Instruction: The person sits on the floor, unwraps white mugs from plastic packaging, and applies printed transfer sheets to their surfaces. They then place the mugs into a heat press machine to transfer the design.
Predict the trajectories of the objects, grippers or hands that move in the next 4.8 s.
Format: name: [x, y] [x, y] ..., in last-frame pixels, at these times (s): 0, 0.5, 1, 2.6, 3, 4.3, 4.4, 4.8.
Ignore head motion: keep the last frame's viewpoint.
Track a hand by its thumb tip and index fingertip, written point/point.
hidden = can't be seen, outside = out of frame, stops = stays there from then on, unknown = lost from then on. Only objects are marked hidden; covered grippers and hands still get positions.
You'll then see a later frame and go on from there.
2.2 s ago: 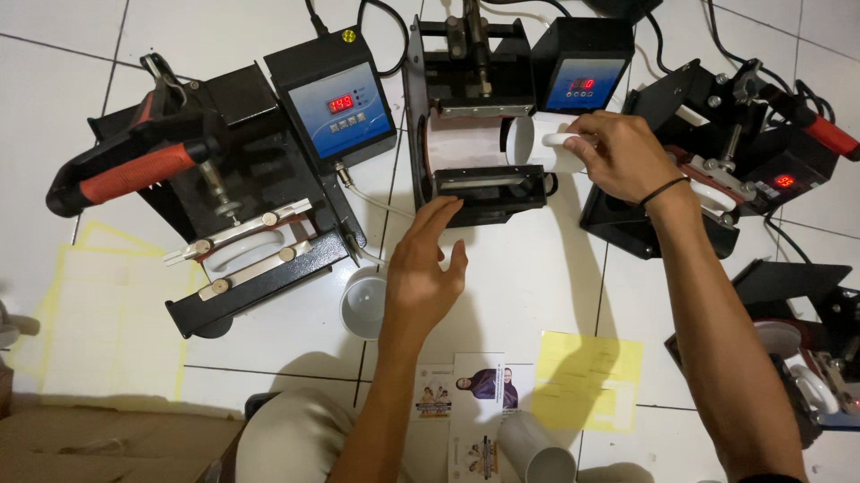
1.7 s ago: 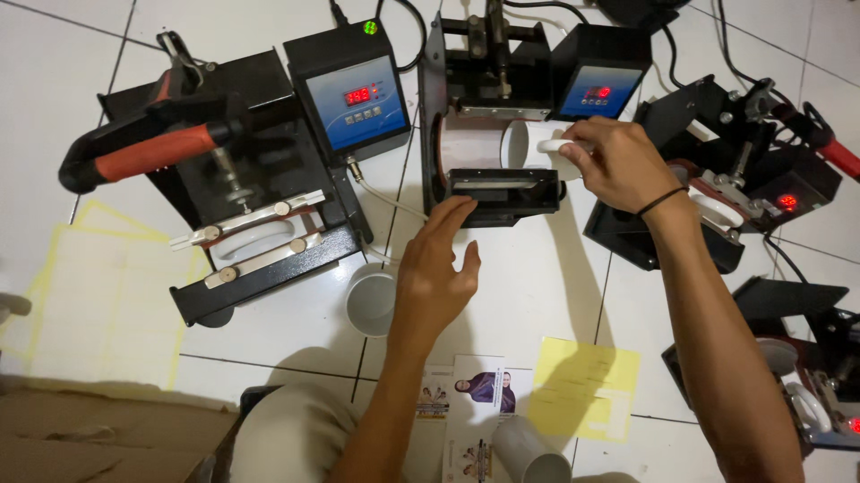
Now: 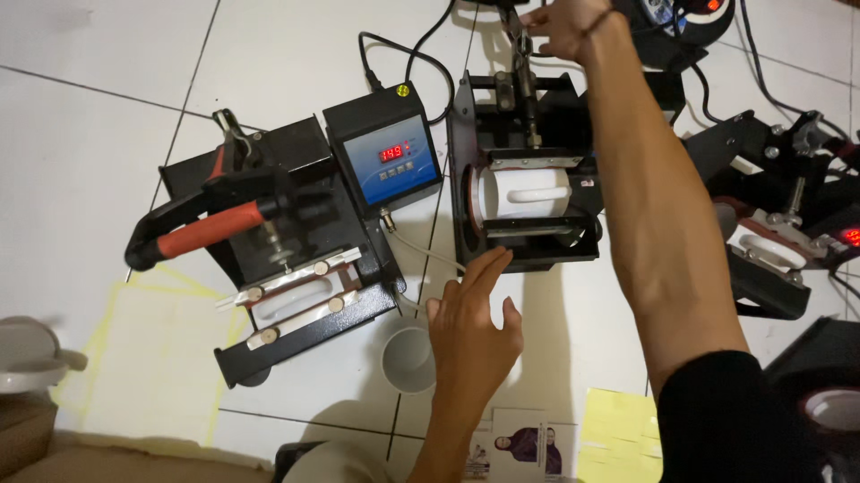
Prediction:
white mug: [524, 193] [524, 193] [524, 193] [524, 193] [516, 208] [537, 208] stops

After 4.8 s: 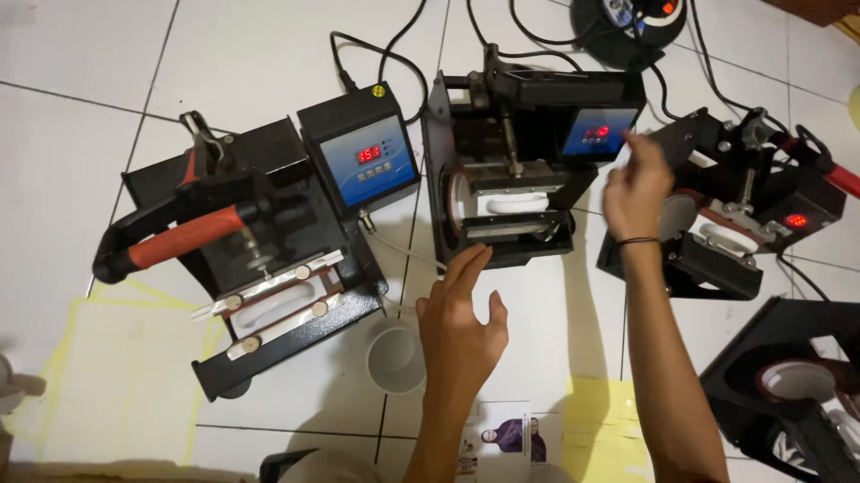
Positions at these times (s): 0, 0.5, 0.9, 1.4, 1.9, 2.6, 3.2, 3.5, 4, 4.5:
left hand: [495, 307]/[493, 261] [497, 308]/[490, 258] [485, 310]/[471, 257] [469, 311]/[462, 261] [493, 306]/[485, 254] [508, 310]/[504, 263] stops
right hand: [628, 175]/[624, 135] [597, 193]/[606, 145] [612, 191]/[604, 140] [609, 161]/[615, 135] [611, 194]/[611, 146] [600, 201]/[611, 151] stops

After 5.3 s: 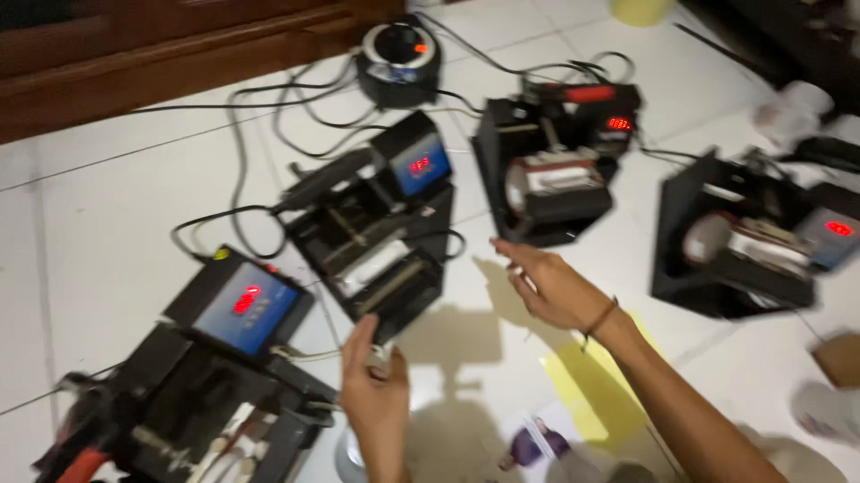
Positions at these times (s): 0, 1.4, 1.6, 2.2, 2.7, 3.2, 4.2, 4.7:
white mug: [580, 467] outside [639, 467] [650, 482] outside outside outside outside
printed transfer sheet: [533, 449] [533, 449] [523, 461] [519, 442] outside outside outside outside
left hand: [394, 357]/[373, 325] outside outside outside outside outside outside outside
right hand: [517, 283]/[496, 249] outside outside outside outside outside outside outside

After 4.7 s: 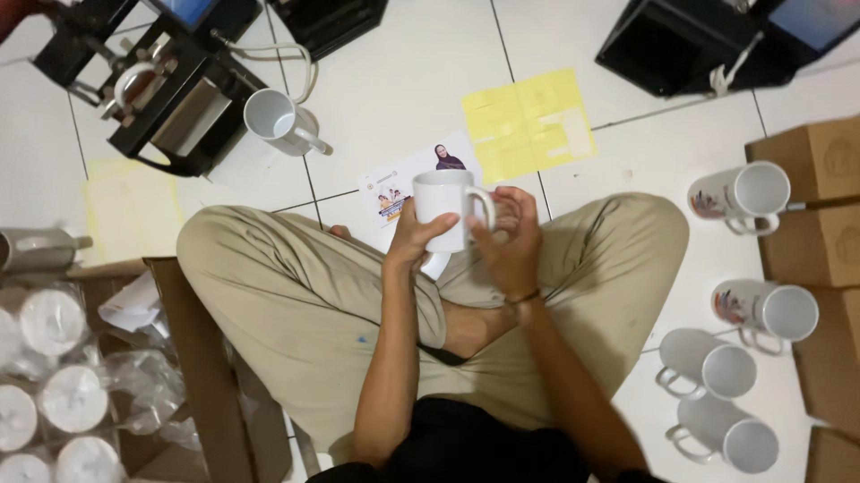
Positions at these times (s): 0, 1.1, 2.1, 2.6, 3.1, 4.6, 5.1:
printed transfer sheet: [439, 217] [427, 226] [430, 225] [434, 224] [433, 211] [426, 228] [424, 221]
left hand: [465, 224]/[453, 201] [455, 243]/[445, 202] [462, 247]/[450, 194] [462, 239]/[455, 197] [466, 217]/[447, 191] [440, 228]/[448, 199] [442, 226]/[445, 193]
right hand: [470, 223]/[500, 197] [450, 251]/[470, 212] [454, 253]/[470, 217] [451, 253]/[470, 218] [460, 245]/[478, 211] [447, 255]/[460, 219] [449, 252]/[460, 217]

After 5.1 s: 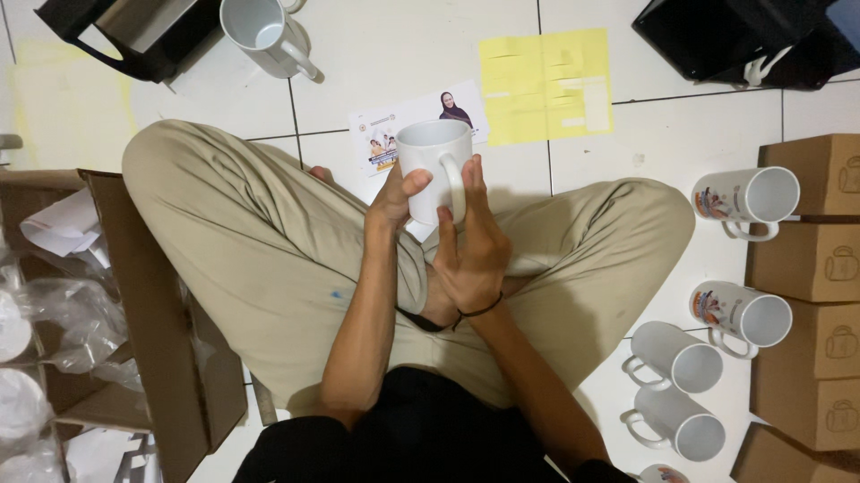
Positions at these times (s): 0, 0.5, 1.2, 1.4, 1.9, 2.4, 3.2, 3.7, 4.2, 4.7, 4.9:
white mug: [435, 168] [446, 164] [457, 157] [457, 153] [449, 154] [443, 148] [439, 149] [440, 151] [429, 146] stops
printed transfer sheet: [425, 174] [433, 168] [448, 152] [449, 148] [443, 157] [436, 163] [433, 165] [434, 166] [425, 158] [427, 150] [431, 151]
yellow sheet with tape strips: [546, 86] [546, 86] [546, 86] [546, 86] [546, 86] [546, 86] [528, 76] stops
small tape strip: hidden hidden hidden hidden hidden hidden [568, 105] [560, 103] [550, 128] [487, 182] [475, 173]
left hand: [443, 183]/[450, 146] [456, 186]/[454, 140] [480, 168]/[470, 154] [461, 163]/[461, 157] [468, 189]/[462, 165] [465, 194]/[449, 150] [453, 199]/[429, 158] [461, 196]/[429, 150] [456, 186]/[432, 145] [455, 176]/[432, 145] [463, 180]/[437, 149]
right hand: [449, 213]/[469, 175] [458, 210]/[480, 173] [451, 195]/[478, 175] [467, 182]/[492, 156] [460, 196]/[488, 155] [471, 180]/[481, 157] [559, 130]/[580, 117] [559, 128]/[571, 122] [546, 138]/[546, 135] [483, 194]/[500, 179] [465, 189]/[492, 159]

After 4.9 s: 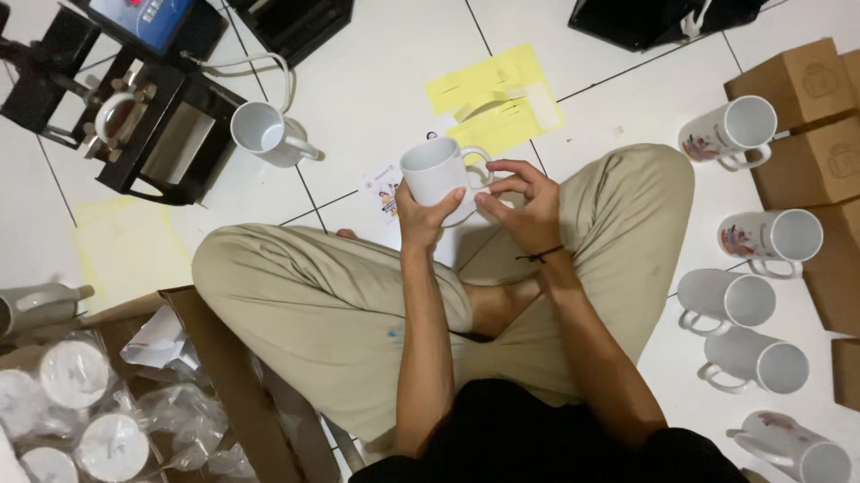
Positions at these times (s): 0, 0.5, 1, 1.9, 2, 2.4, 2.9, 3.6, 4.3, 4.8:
white mug: [437, 176] [442, 178] [444, 177] [440, 180] [441, 181] [434, 183] [417, 184] [389, 180] [396, 170] [397, 164]
printed transfer sheet: [437, 185] [443, 187] [444, 186] [439, 188] [441, 189] [434, 190] [422, 193] [394, 189] [397, 178] [399, 171]
small tape strip: [481, 189] [481, 181] [483, 179] [474, 176] [469, 178] [460, 176] hidden hidden hidden hidden
left hand: [472, 199]/[442, 182] [474, 204]/[440, 188] [478, 205]/[444, 187] [469, 207]/[436, 188] [473, 209]/[439, 188] [465, 204]/[432, 183] [458, 196]/[407, 184] [425, 189]/[377, 187] [431, 171]/[384, 176] [429, 162]/[389, 168]
right hand: [478, 205]/[491, 173] [481, 196]/[496, 170] [479, 192]/[500, 176] [475, 190]/[507, 168] [482, 184]/[509, 166] [525, 141]/[526, 125] [518, 122]/[523, 111] [555, 128]/[570, 108] [540, 133]/[566, 112] [545, 134]/[563, 122]

